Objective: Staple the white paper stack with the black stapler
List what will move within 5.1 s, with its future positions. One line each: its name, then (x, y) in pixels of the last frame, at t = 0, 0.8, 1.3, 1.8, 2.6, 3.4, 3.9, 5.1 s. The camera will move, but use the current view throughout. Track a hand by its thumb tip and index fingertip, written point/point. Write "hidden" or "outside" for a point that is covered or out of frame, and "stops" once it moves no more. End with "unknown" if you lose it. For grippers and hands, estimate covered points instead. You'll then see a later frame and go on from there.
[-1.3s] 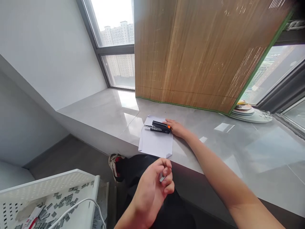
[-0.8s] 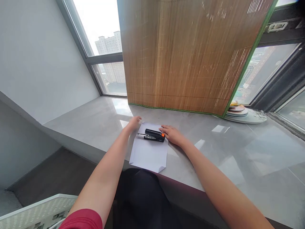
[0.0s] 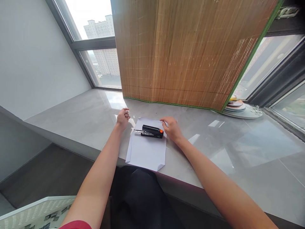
black stapler: (152, 132) (151, 130) (151, 130) (151, 128) (146, 130) (145, 130) (145, 130) (153, 131)
left hand: (129, 111)/(128, 111) (141, 130)/(140, 125) (139, 132)/(140, 128) (144, 132)/(142, 121) (126, 125)/(128, 122) (127, 124)/(128, 121) unknown
right hand: (163, 122)/(158, 122) (151, 134)/(148, 128) (152, 134)/(149, 127) (149, 131)/(148, 124) (148, 133)/(146, 124) (223, 133)/(237, 140) (221, 134)/(235, 141) (220, 135)/(234, 141)

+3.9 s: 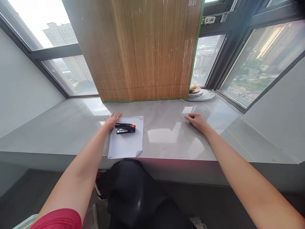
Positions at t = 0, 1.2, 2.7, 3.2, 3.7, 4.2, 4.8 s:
black stapler: (125, 128) (133, 128) (151, 127) (152, 127) (151, 128) (150, 128) (145, 129)
right hand: (184, 117)/(194, 120) (184, 118)/(194, 121) (160, 127)/(159, 123) (161, 122)/(162, 123) (159, 123)/(161, 122) (155, 130)/(155, 126) (159, 126)/(154, 125)

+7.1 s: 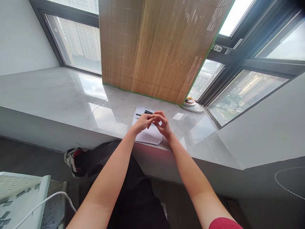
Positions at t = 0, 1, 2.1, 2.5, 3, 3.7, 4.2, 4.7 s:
left hand: (159, 118)/(158, 122) (154, 110)/(153, 117) (126, 100)/(127, 99) (144, 100)/(142, 101) (146, 109)/(145, 108) (143, 111)/(143, 109) (142, 116)/(144, 116) (142, 116)/(142, 115)
right hand: (153, 121)/(150, 118) (176, 111)/(175, 112) (176, 108)/(173, 108) (170, 108)/(167, 109) (161, 111)/(159, 112) (149, 115)/(148, 110) stops

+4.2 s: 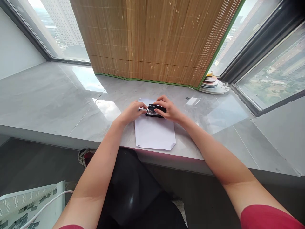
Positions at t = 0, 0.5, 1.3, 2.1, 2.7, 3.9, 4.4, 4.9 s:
black stapler: (155, 111) (156, 111) (156, 111) (179, 96) (178, 102) (171, 102) stops
left hand: (146, 112)/(148, 111) (145, 112)/(146, 111) (149, 115)/(148, 108) (160, 98)/(162, 99) (158, 106)/(160, 103) (164, 113)/(171, 109) (165, 114)/(170, 110) (166, 115)/(171, 110)
right hand: (155, 110)/(152, 106) (155, 110)/(152, 106) (154, 113)/(150, 108) (178, 94)/(177, 92) (176, 101)/(174, 97) (170, 102)/(165, 100) (172, 101)/(168, 98) (172, 102)/(168, 99)

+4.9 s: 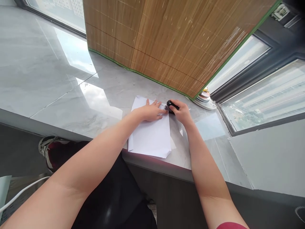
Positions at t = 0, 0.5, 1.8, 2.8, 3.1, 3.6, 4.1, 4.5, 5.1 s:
black stapler: (172, 107) (174, 108) (176, 106) (174, 105) (175, 104) (152, 108) (156, 109) (154, 109) (179, 117)
white paper stack: (150, 129) (150, 129) (150, 129) (150, 129) (150, 129) (150, 129) (150, 129) (150, 128) (174, 134)
left hand: (162, 117)/(167, 113) (163, 117)/(168, 113) (162, 116)/(166, 113) (161, 115)/(164, 110) (164, 111)/(165, 103) (140, 81)/(140, 85) (140, 83)/(143, 90) stops
right hand: (170, 106)/(167, 102) (170, 106)/(167, 103) (177, 105)/(177, 99) (176, 108)/(178, 105) (177, 105)/(178, 103) (153, 113)/(155, 107) (175, 106)/(180, 113) (158, 114)/(157, 108) (178, 123)/(180, 118)

